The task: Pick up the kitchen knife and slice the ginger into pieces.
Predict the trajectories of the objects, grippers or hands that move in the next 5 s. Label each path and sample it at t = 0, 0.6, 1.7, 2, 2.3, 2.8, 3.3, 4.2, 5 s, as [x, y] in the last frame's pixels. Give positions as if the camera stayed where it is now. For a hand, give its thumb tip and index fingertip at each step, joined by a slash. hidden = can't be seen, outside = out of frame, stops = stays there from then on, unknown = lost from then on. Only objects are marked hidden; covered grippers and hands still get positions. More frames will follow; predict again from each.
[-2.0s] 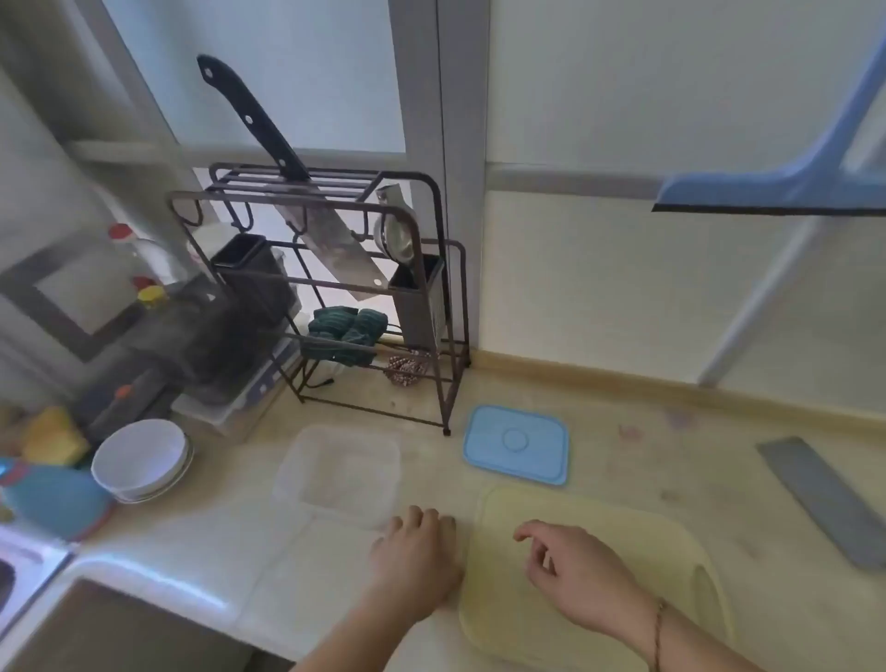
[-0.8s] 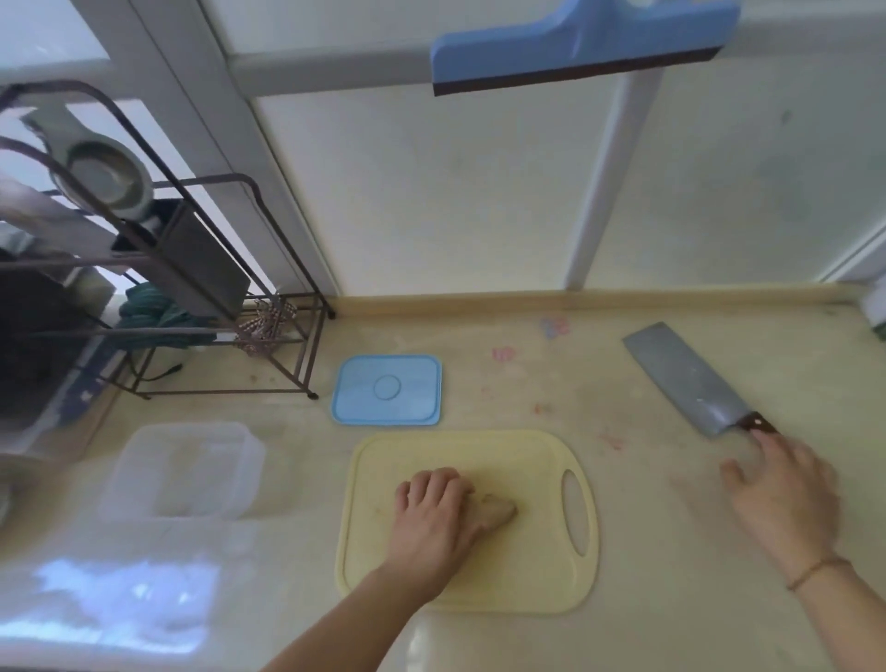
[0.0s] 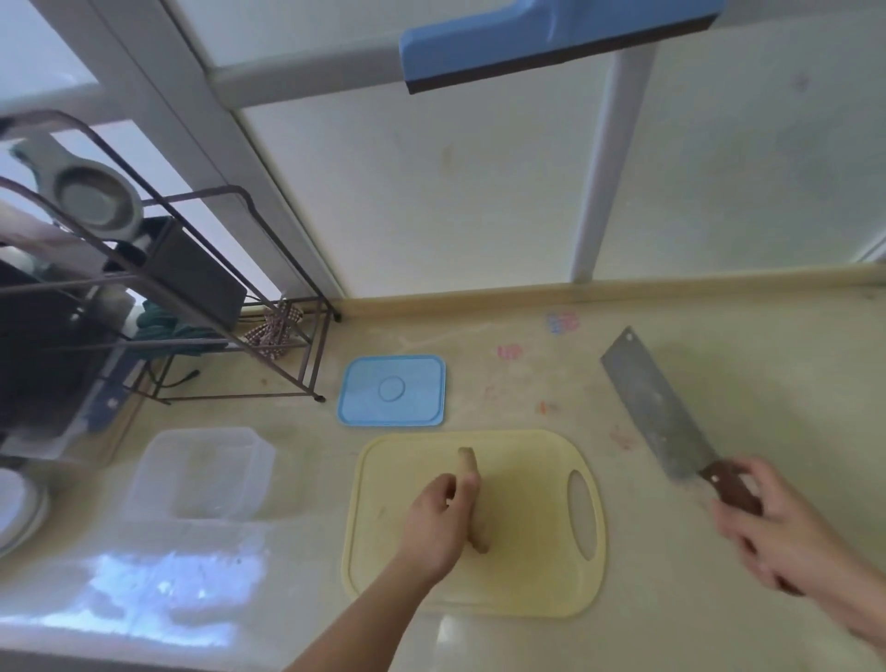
cleaver with brown wooden handle: [678, 436] [529, 530] [502, 549] [479, 553] [469, 555] [451, 540] [449, 525] [462, 556] [433, 529]
ginger root: [472, 499] [449, 506] [459, 505] [453, 508] stops
left hand: [477, 456]/[464, 511] [484, 519]/[443, 477] [479, 515]/[458, 459] [462, 527]/[448, 468] [468, 529]/[446, 474] [470, 524]/[447, 470] [471, 524]/[443, 468] stops
right hand: [716, 519]/[711, 491] [564, 581]/[574, 625] [550, 607]/[569, 661] [521, 617]/outside [532, 632]/[531, 665] [526, 617]/[529, 648] [515, 602]/[522, 644] [519, 615]/[526, 655] [491, 571]/[505, 615]

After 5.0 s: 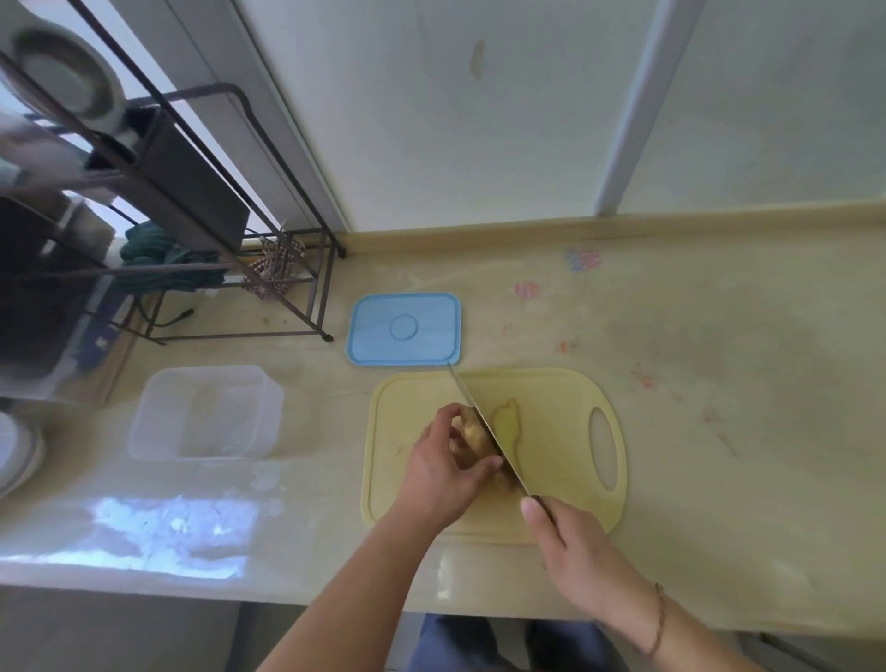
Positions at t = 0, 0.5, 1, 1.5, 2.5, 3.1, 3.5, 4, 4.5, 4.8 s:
cleaver with brown wooden handle: [500, 449] [560, 423] [570, 426] [595, 417] [580, 449] [546, 452] [546, 460] [544, 458] [544, 458] [543, 447]
ginger root: [475, 441] [461, 459] [467, 457] [460, 462] [472, 451] [498, 434] stops
long thin ginger slice: [507, 427] [507, 427] [507, 427] [489, 388] [401, 406] stops
left hand: [501, 458]/[467, 409] [478, 452]/[447, 417] [502, 430]/[475, 389] [487, 377]/[491, 359] [487, 468]/[474, 440] [509, 452]/[496, 426] [509, 450]/[517, 430] stops
right hand: [524, 501]/[535, 541] [592, 477]/[604, 535] [602, 484]/[613, 536] [626, 478]/[627, 528] [612, 504]/[622, 554] [575, 500]/[590, 556] [571, 505]/[590, 566] [578, 506]/[602, 562] [575, 504]/[603, 555] [564, 485]/[595, 535]

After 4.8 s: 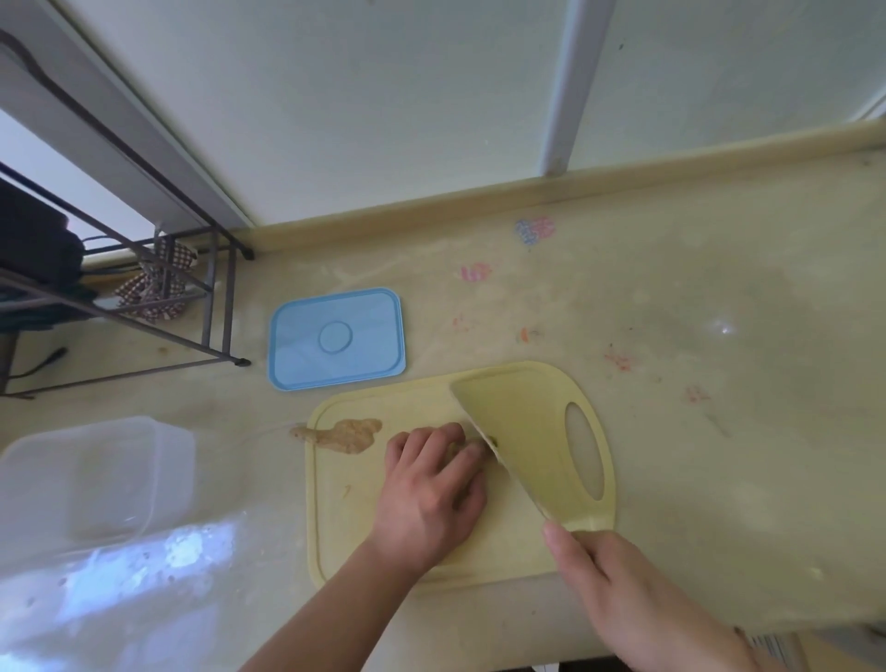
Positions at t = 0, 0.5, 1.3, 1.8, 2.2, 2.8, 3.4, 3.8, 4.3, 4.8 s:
cleaver with brown wooden handle: [515, 471] [515, 476] [499, 456] [510, 483] [499, 462] [557, 446] [524, 494] [532, 518] [533, 497] [544, 490]
ginger root: [460, 454] [459, 460] [457, 460] [455, 459] [455, 458] [450, 485] [459, 520] [459, 520] [444, 495] [455, 487]
left hand: [474, 467]/[480, 448] [474, 467]/[480, 446] [472, 468]/[478, 446] [472, 467]/[477, 450] [472, 467]/[479, 448] [468, 492]/[471, 467] [499, 495]/[484, 484] [579, 542]/[503, 514] [446, 488]/[435, 468] [469, 489]/[473, 473]
right hand: [545, 521]/[589, 573] [562, 545]/[608, 592] [541, 520]/[587, 565] [566, 564]/[600, 610] [532, 518]/[584, 558] [606, 464]/[659, 528] [574, 569]/[626, 579] [595, 628]/[591, 591] [580, 558]/[619, 629] [583, 541]/[623, 617]

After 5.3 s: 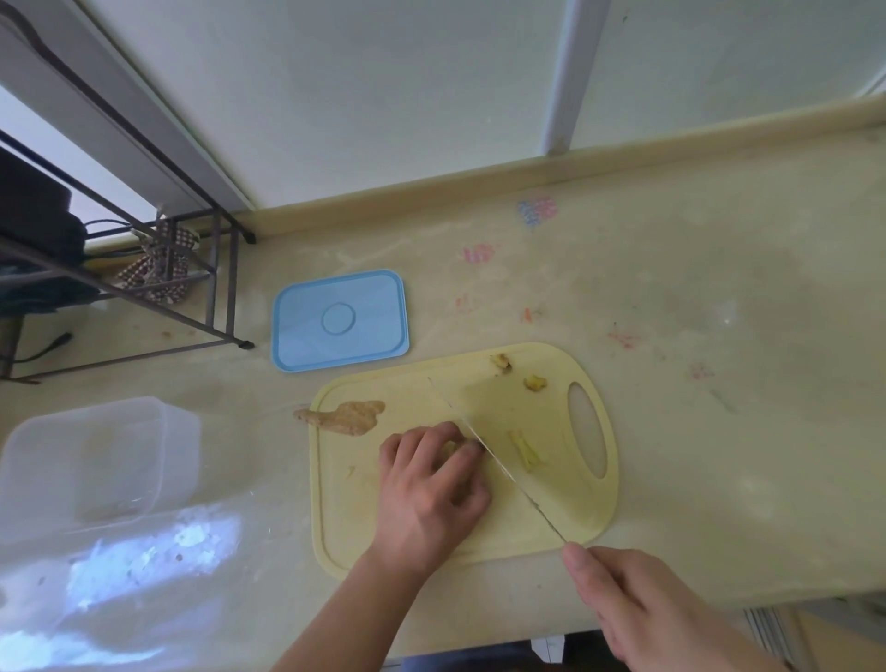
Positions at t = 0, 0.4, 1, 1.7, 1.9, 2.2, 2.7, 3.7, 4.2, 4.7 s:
cleaver with brown wooden handle: [512, 479] [483, 437] [487, 447] [506, 454] [488, 430] [491, 426] [491, 441] [467, 411] [492, 451] [466, 417]
right hand: [565, 547]/[609, 603] [525, 491]/[566, 543] [530, 503]/[570, 554] [554, 518]/[605, 567] [530, 482]/[577, 532] [532, 478]/[585, 526] [531, 495]/[579, 543] [505, 458]/[548, 506] [541, 509]/[594, 558] [499, 466]/[546, 516]

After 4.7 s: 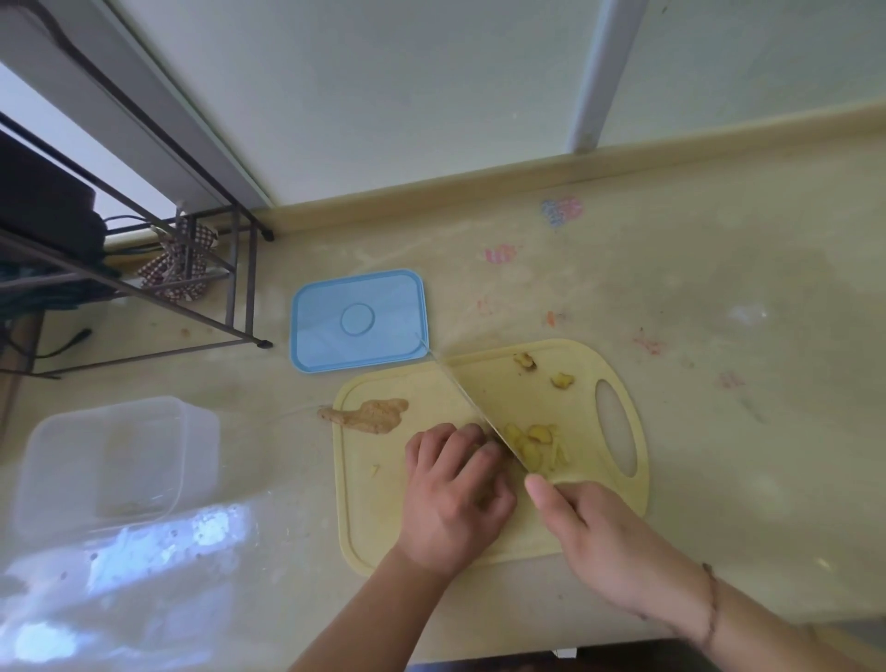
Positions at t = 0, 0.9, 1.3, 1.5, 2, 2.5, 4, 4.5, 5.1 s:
cleaver with brown wooden handle: [491, 427] [531, 464] [515, 451] [497, 424] [523, 466] [489, 410] [510, 423] [511, 460] [476, 395]
right hand: [527, 479]/[573, 530] [596, 529]/[622, 584] [567, 507]/[594, 557] [534, 475]/[551, 518] [580, 531]/[608, 584] [540, 452]/[558, 509] [560, 488]/[580, 539] [569, 530]/[591, 580] [519, 443]/[530, 498]

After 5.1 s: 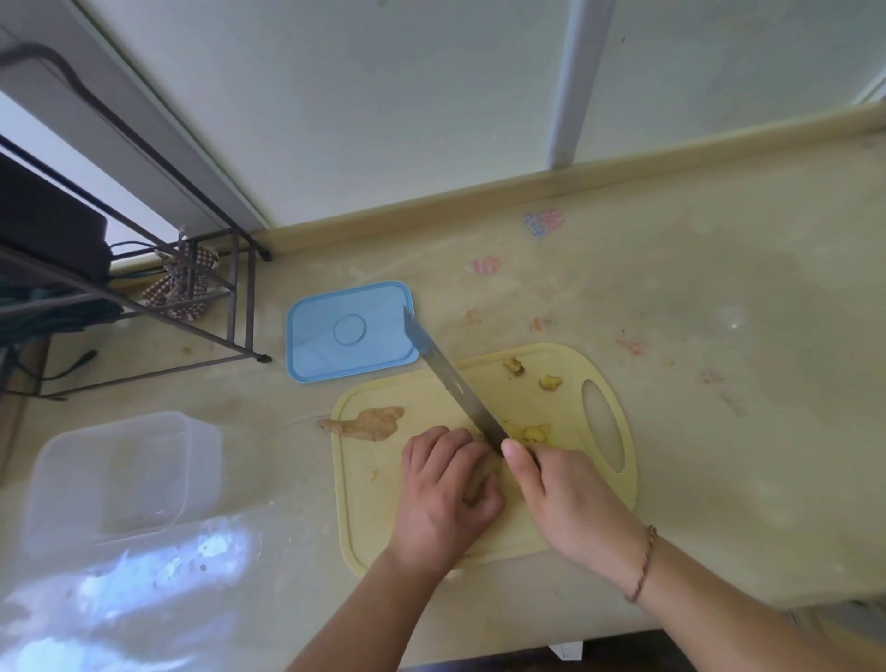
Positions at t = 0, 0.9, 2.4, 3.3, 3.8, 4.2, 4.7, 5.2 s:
cleaver with brown wooden handle: [467, 396] [558, 448] [500, 423] [496, 451] [510, 414] [503, 464] [480, 428] [497, 461]
right hand: [507, 439]/[521, 493] [600, 491]/[631, 553] [547, 478]/[568, 535] [545, 506]/[570, 556] [554, 470]/[574, 523] [563, 527]/[590, 576] [523, 477]/[541, 525] [550, 516]/[578, 562]

